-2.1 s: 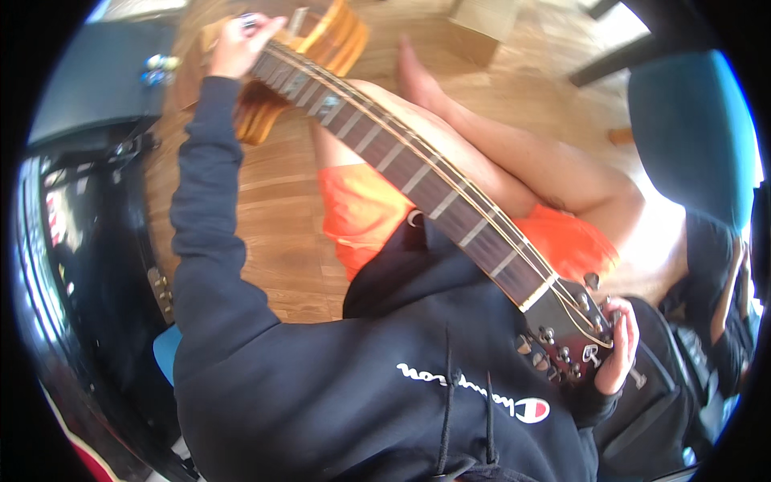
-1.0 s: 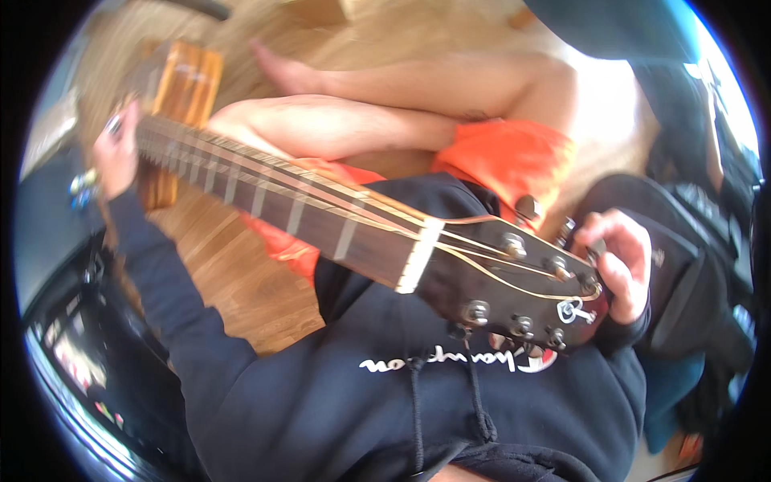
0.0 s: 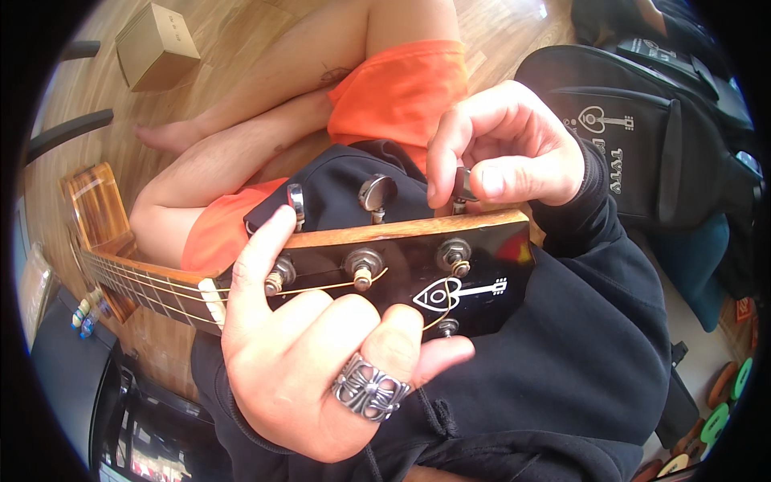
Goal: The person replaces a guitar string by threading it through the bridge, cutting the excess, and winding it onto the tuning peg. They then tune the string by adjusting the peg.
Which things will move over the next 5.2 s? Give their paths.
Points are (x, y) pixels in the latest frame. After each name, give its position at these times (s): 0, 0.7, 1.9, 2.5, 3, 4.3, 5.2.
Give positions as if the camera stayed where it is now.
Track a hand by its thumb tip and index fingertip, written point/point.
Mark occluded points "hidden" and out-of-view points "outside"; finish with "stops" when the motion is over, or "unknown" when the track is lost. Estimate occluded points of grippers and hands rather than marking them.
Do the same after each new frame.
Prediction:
wooden acoustic guitar: (219, 296) (294, 232) (292, 215) (313, 218) (305, 235) (313, 244) (328, 230)
bronze guitar string: (438, 317) (425, 274) (411, 253) (414, 241) (398, 270) (408, 329) (410, 315)
left hand: (452, 365)/(394, 319) (423, 318)/(371, 311) (407, 321)/(389, 235) (366, 256)/(330, 312) (357, 283)/(329, 323) (353, 364)/(306, 393) (345, 344)/(305, 377)
right hand: (481, 193)/(435, 190) (488, 147)/(432, 142) (429, 109)/(390, 106) (431, 133)/(407, 127) (427, 155)/(394, 148) (427, 163)/(405, 148) (434, 159)/(425, 154)

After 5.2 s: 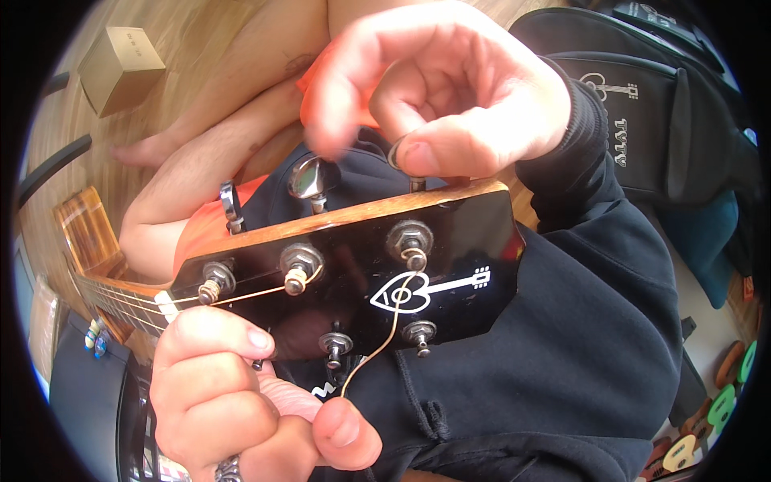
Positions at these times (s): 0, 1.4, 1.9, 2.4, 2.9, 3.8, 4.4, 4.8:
wooden acoustic guitar: (253, 283) (247, 323) (252, 319) (250, 320) (248, 317) (252, 314) (251, 315) (254, 326)
bronze guitar string: (376, 352) (381, 398) (380, 396) (374, 399) (373, 397) (378, 400) (379, 394) (384, 398)
left hand: (302, 395)/(272, 424) (312, 454)/(297, 444) (311, 456)/(287, 449) (371, 424)/(331, 458) (324, 468)/(286, 465) (327, 469)/(284, 465) (353, 435)/(298, 467) (360, 453)/(302, 469)
right hand: (372, 168)/(368, 156) (440, 190)/(385, 166) (438, 219)/(365, 170) (415, 221)/(387, 178) (419, 231)/(397, 184) (495, 194)/(462, 195) (434, 284)/(410, 205) (414, 261)/(386, 204)

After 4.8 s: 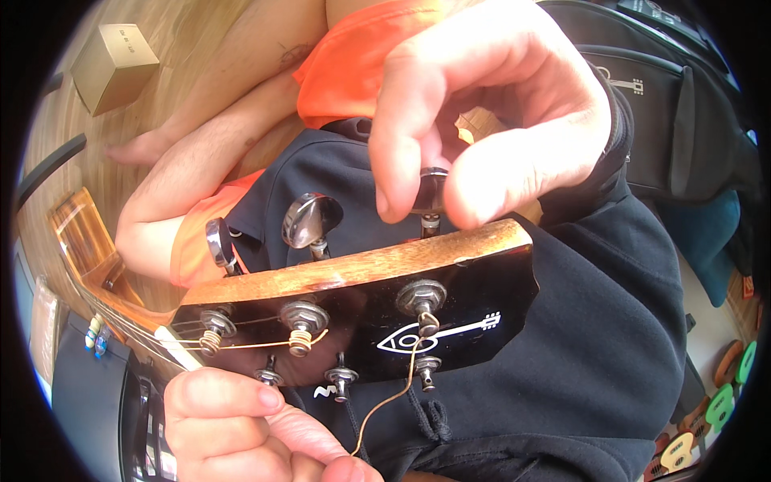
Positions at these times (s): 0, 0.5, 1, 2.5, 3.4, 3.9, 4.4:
wooden acoustic guitar: (255, 328) (262, 311) (243, 339) (185, 273) (178, 308) (166, 311) (133, 398)
bronze guitar string: (388, 401) (378, 375) (417, 365) (400, 224) (398, 275) (396, 270) (415, 371)
left hand: (363, 459)/(300, 471) (287, 448)/(292, 437) (469, 372)/(380, 386) (403, 229)/(378, 268) (399, 279)/(367, 328) (391, 281)/(369, 334) (389, 379)/(367, 445)
right hand: (437, 267)/(404, 202) (474, 202)/(413, 183) (490, 234)/(417, 178) (417, 98)/(380, 85) (449, 93)/(402, 113) (436, 100)/(418, 124) (627, 64)/(267, 121)

